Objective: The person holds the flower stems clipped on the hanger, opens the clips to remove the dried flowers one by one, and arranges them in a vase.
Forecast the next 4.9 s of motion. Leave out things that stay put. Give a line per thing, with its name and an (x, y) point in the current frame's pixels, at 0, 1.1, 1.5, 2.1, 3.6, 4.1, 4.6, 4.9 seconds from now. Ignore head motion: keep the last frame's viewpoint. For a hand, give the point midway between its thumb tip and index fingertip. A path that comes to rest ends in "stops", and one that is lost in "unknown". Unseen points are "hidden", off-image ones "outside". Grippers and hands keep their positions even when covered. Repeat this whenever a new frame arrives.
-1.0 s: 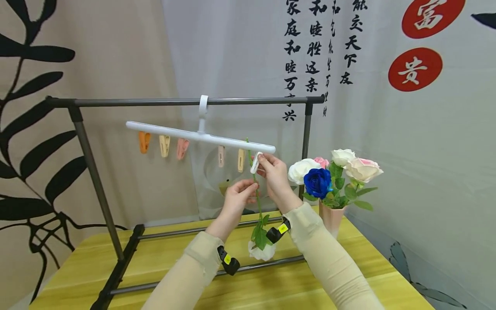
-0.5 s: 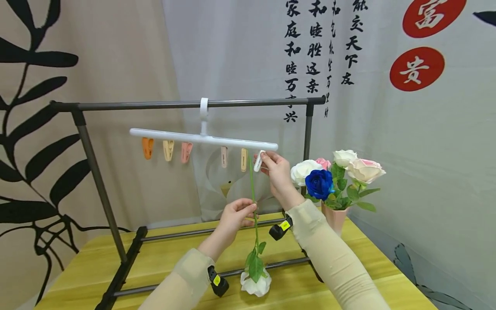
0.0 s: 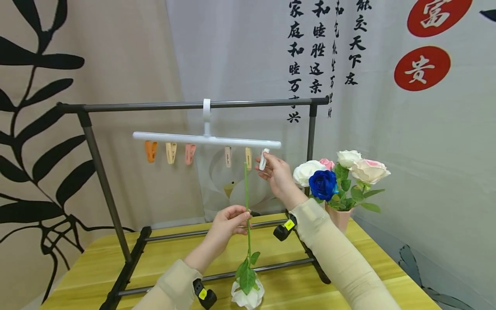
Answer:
white rose with long green stem: (248, 292) (241, 302) (246, 301) (308, 176) (404, 86) (398, 90) (385, 94) (382, 96)
left hand: (246, 213) (231, 198) (220, 196) (195, 199) (322, 219) (331, 218) (334, 224) (333, 224)
right hand: (257, 155) (229, 228) (243, 221) (282, 204) (359, 163) (358, 158) (352, 159) (352, 160)

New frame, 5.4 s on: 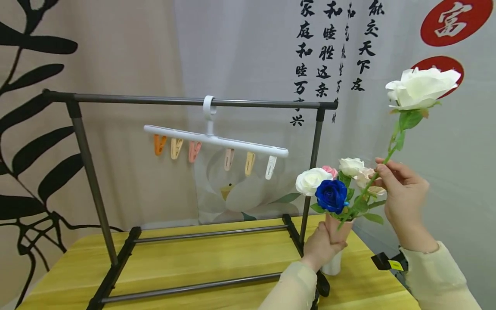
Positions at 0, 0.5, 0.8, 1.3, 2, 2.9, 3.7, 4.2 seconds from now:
white rose with long green stem: (419, 92) (435, 85) (430, 87) (384, 128) (375, 138) (358, 160) (366, 190) hidden
right hand: (372, 163) (381, 157) (379, 159) (360, 183) (358, 191) (348, 208) (352, 226) unknown

